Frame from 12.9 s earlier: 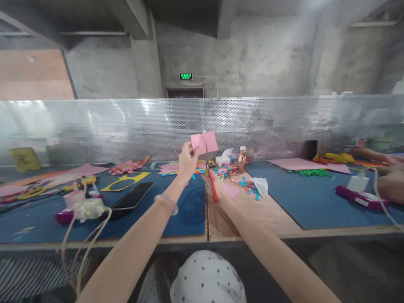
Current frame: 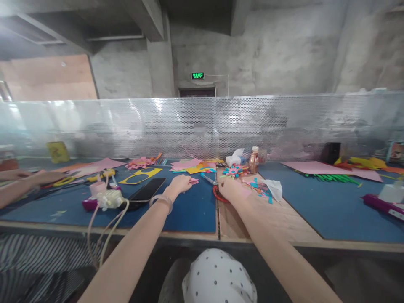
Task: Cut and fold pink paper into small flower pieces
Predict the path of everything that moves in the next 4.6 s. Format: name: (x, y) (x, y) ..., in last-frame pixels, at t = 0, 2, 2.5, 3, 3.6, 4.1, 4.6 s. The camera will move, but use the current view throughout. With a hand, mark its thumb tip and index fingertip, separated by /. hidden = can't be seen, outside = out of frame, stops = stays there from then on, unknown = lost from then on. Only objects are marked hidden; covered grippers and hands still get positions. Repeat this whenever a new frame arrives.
left hand: (191, 183)/(190, 184) (190, 174)/(194, 172) (195, 176)/(195, 169) (197, 184)/(200, 173) (201, 181)/(205, 176) (197, 178)/(199, 172) (197, 172)/(202, 172)

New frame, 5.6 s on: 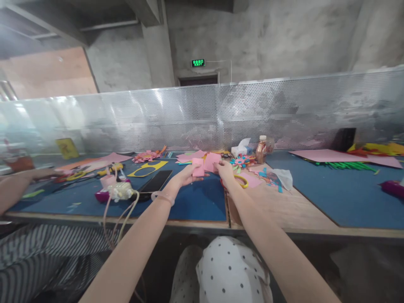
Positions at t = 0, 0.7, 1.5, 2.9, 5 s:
small pink paper pieces: (203, 166) (202, 164) (203, 162) (207, 165) (196, 179)
left hand: (202, 166)/(206, 164) (205, 168)/(203, 162) (206, 167)/(203, 161) (205, 167)/(208, 165) (195, 169)/(185, 165)

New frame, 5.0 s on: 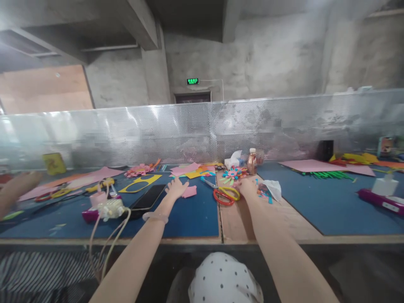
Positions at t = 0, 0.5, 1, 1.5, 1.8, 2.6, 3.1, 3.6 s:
pink paper sheet: hidden hidden (236, 182) (210, 177) (202, 187) (201, 185) (204, 182) (202, 188)
left hand: (188, 182)/(179, 178) (190, 183)/(188, 182) (190, 183)/(191, 182) (203, 180)/(205, 179) (201, 183)/(202, 182) (203, 190)/(204, 186) (194, 171)/(202, 178) (202, 186)/(203, 183)

